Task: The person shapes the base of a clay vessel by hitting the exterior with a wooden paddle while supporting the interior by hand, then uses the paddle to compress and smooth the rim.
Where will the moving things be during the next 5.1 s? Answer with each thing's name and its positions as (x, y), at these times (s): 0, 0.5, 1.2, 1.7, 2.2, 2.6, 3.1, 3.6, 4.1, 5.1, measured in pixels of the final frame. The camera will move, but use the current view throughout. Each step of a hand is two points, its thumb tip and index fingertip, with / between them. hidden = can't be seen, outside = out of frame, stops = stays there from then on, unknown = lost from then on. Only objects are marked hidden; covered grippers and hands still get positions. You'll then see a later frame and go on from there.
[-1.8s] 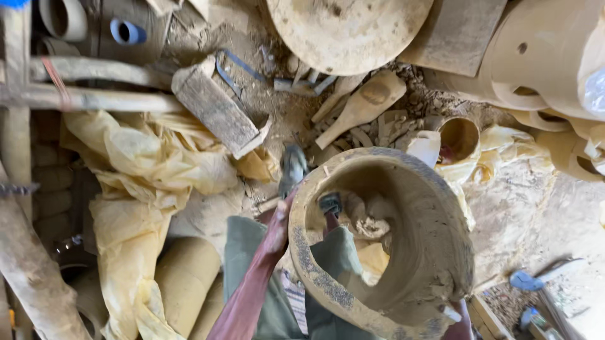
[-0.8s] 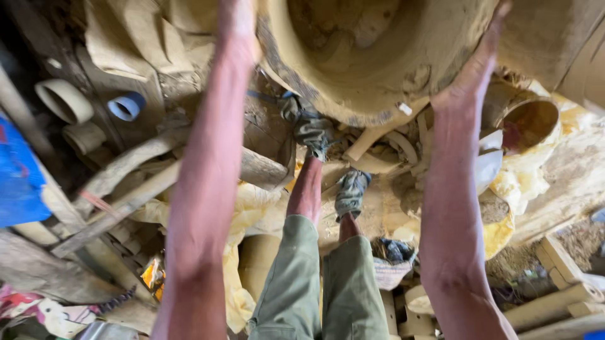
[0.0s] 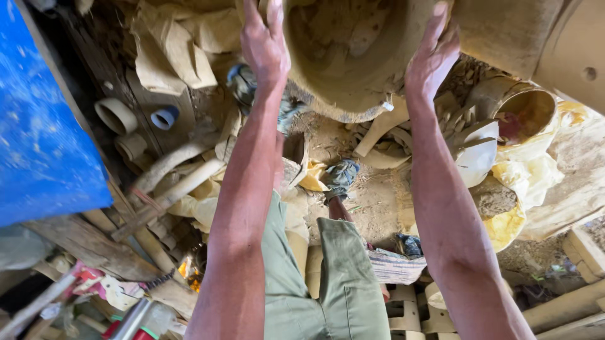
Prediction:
cylindrical clay vessel: (350, 45) (372, 7) (366, 4) (373, 18) (386, 23) (386, 23) (386, 23) (386, 23) (386, 23) (353, 78)
large wooden paddle: (384, 123) (384, 123) (384, 123) (384, 123) (384, 123) (384, 123) (384, 123) (384, 123) (384, 123) (395, 110)
left hand: (277, 4)/outside (285, 14)/(270, 0) (277, 16)/(268, 4) (318, 12)/outside outside outside (267, 60)/(230, 31) (275, 228)/(263, 203) (271, 163)/(260, 143) (302, 54)/outside
right hand: (436, 37)/(452, 13) (426, 32)/(441, 23) (416, 30)/(425, 41) (409, 68)/(433, 53) (396, 103)/(398, 109) (395, 93)/(402, 91) (330, 7)/outside outside (381, 162)/(386, 146) (351, 165)/(365, 153)

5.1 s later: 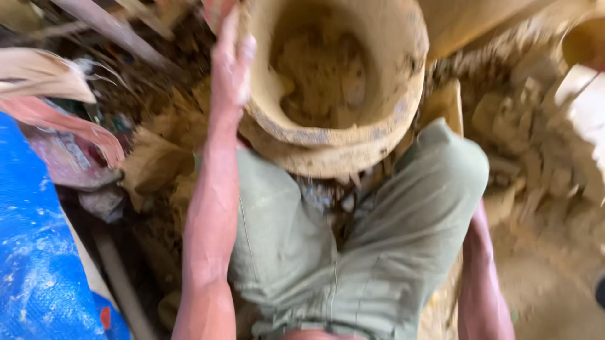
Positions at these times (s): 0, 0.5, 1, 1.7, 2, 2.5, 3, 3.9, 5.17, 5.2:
cylindrical clay vessel: (331, 66) (314, 89) (327, 89) (324, 71) (327, 73) (324, 67) (322, 70) (309, 80) stops
large wooden paddle: (444, 109) outside outside (409, 127) (567, 182) (471, 125) (405, 119) (394, 116) (394, 127) (390, 120)
left hand: (254, 51)/(243, 17) (246, 74)/(233, 35) (272, 105)/(234, 77) (271, 106)/(241, 78) (268, 101)/(243, 67) (281, 119)/(235, 89) (265, 98)/(232, 58) (255, 103)/(223, 66) (267, 128)/(223, 106) (264, 126)/(221, 103)
right hand: (440, 191)/(446, 166) (587, 276)/outside (569, 208)/(603, 207) (377, 183)/(406, 147) (453, 167)/(457, 170) (431, 153)/(440, 139) (410, 162)/(431, 147) (355, 180)/(391, 146) (386, 167)/(402, 146) (371, 172)/(389, 146)

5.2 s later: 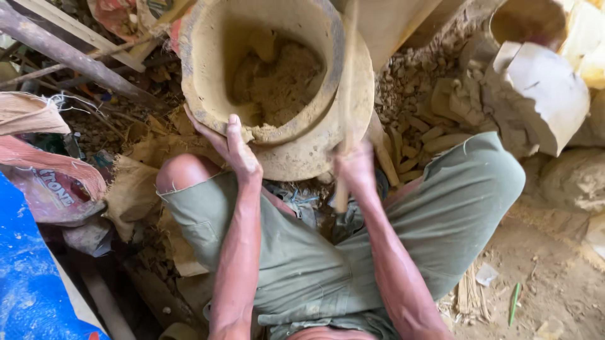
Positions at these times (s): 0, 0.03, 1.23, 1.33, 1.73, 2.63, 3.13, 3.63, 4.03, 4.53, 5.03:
cylindrical clay vessel: (262, 66) (261, 67) (256, 59) (256, 60) (250, 54) (265, 58) (266, 49) (265, 43) (254, 45) (264, 53) (270, 47)
large wooden paddle: (350, 94) (344, 89) (449, 86) (347, 83) (360, 74) (352, 82) (352, 73) (361, 69) (340, 85) (374, 70) (404, 60)
left hand: (230, 114)/(185, 102) (227, 113)/(183, 100) (213, 99)/(171, 71) (209, 94)/(172, 68) (228, 107)/(178, 93) (242, 105)/(190, 88) (222, 92)/(192, 73) (234, 95)/(189, 80) (237, 103)/(193, 94) (223, 97)/(184, 84) (230, 94)/(197, 77)
right hand: (351, 134)/(362, 113) (339, 142)/(351, 115) (365, 121)/(383, 107) (333, 143)/(351, 117) (334, 133)/(361, 110) (338, 134)/(367, 111) (325, 141)/(351, 104) (337, 135)/(347, 113) (313, 153)/(341, 116) (343, 144)/(355, 118) (353, 135)/(378, 109)

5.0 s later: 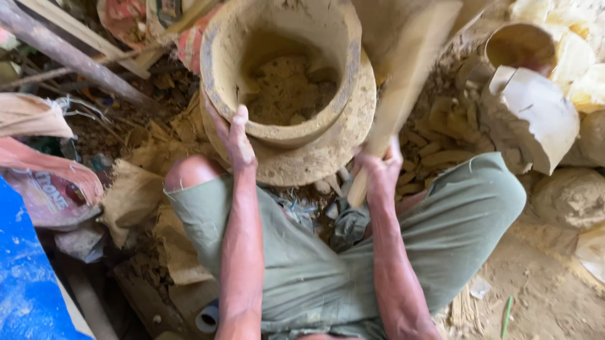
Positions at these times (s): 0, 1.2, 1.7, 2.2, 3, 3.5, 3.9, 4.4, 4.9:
cylindrical clay vessel: (281, 66) (293, 54) (289, 62) (295, 76) (281, 79) (281, 80) (284, 78) (277, 81) (280, 82)
large wooden paddle: (405, 85) (372, 96) (380, 98) (396, 96) (378, 91) (406, 81) (410, 75) (445, 37) (435, 23)
left hand: (241, 107)/(208, 90) (256, 101)/(213, 72) (258, 115)/(215, 94) (251, 115)/(211, 93) (237, 111)/(194, 88) (225, 113)/(201, 97) (235, 117)/(212, 112) (251, 118)/(213, 116) (260, 122)/(212, 109)
right hand: (356, 152)/(379, 129) (352, 156)/(378, 120) (361, 160)/(379, 124) (360, 156)/(379, 131) (359, 162)/(367, 139) (365, 157)/(376, 140) (365, 150)/(375, 136) (383, 129)/(442, 74) (393, 113)/(459, 66)

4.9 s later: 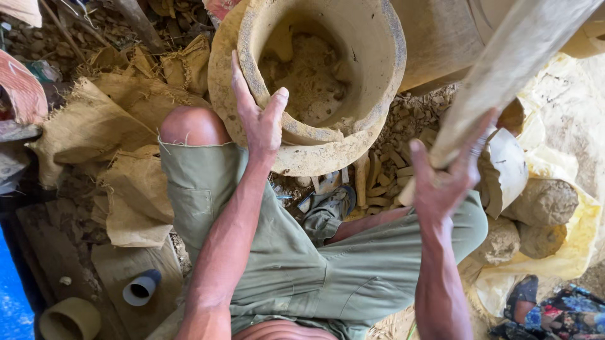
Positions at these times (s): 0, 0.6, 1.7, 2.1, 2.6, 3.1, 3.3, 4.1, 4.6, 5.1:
cylindrical clay vessel: (321, 62) (315, 61) (310, 49) (311, 42) (315, 41) (318, 46) (319, 50) (327, 58) stops
large wooden paddle: (492, 80) (400, 66) (511, 25) (525, 21) (513, 11) (411, 38) (461, 31) (425, 46) (479, 45) (448, 60)
left hand: (282, 93)/(233, 54) (286, 98)/(232, 54) (287, 95)/(226, 70) (266, 77)/(211, 51) (269, 85)/(217, 59) (266, 82)/(222, 54) (274, 83)/(224, 52) (271, 76)/(225, 43) (263, 74)/(233, 42) (258, 79)/(227, 33)
right hand: (419, 142)/(487, 125) (398, 153)/(424, 96) (428, 109)/(502, 73) (436, 103)/(526, 61) (424, 102)/(493, 57) (419, 108)/(451, 71) (412, 139)/(452, 73) (409, 148)/(431, 88) (422, 133)/(464, 76) (411, 131)/(454, 75)

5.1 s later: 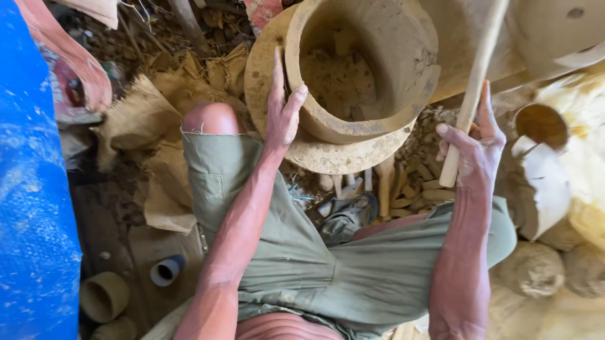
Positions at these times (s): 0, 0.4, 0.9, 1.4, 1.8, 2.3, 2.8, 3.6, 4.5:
cylindrical clay vessel: (361, 66) (361, 80) (352, 89) (336, 89) (337, 92) (326, 95) (340, 91) (340, 83) (355, 82)
large wooden paddle: (480, 71) (467, 113) (458, 145) (445, 147) (445, 155) (416, 161) (409, 162) stops
left hand: (297, 85)/(274, 48) (288, 70)/(278, 33) (294, 57)/(288, 24) (301, 26)/(288, 14) (282, 54)/(287, 9) (254, 53)/(253, 37) (252, 37)/(255, 39) (266, 40)/(284, 45) (267, 31)/(294, 35)
right hand: (438, 132)/(482, 81) (463, 135)/(500, 88) (480, 154)/(514, 111) (463, 162)/(500, 123) (457, 180)/(498, 142) (411, 181)/(409, 175) (420, 137)/(439, 120) (411, 62)/(386, 68) (449, 66)/(411, 62)

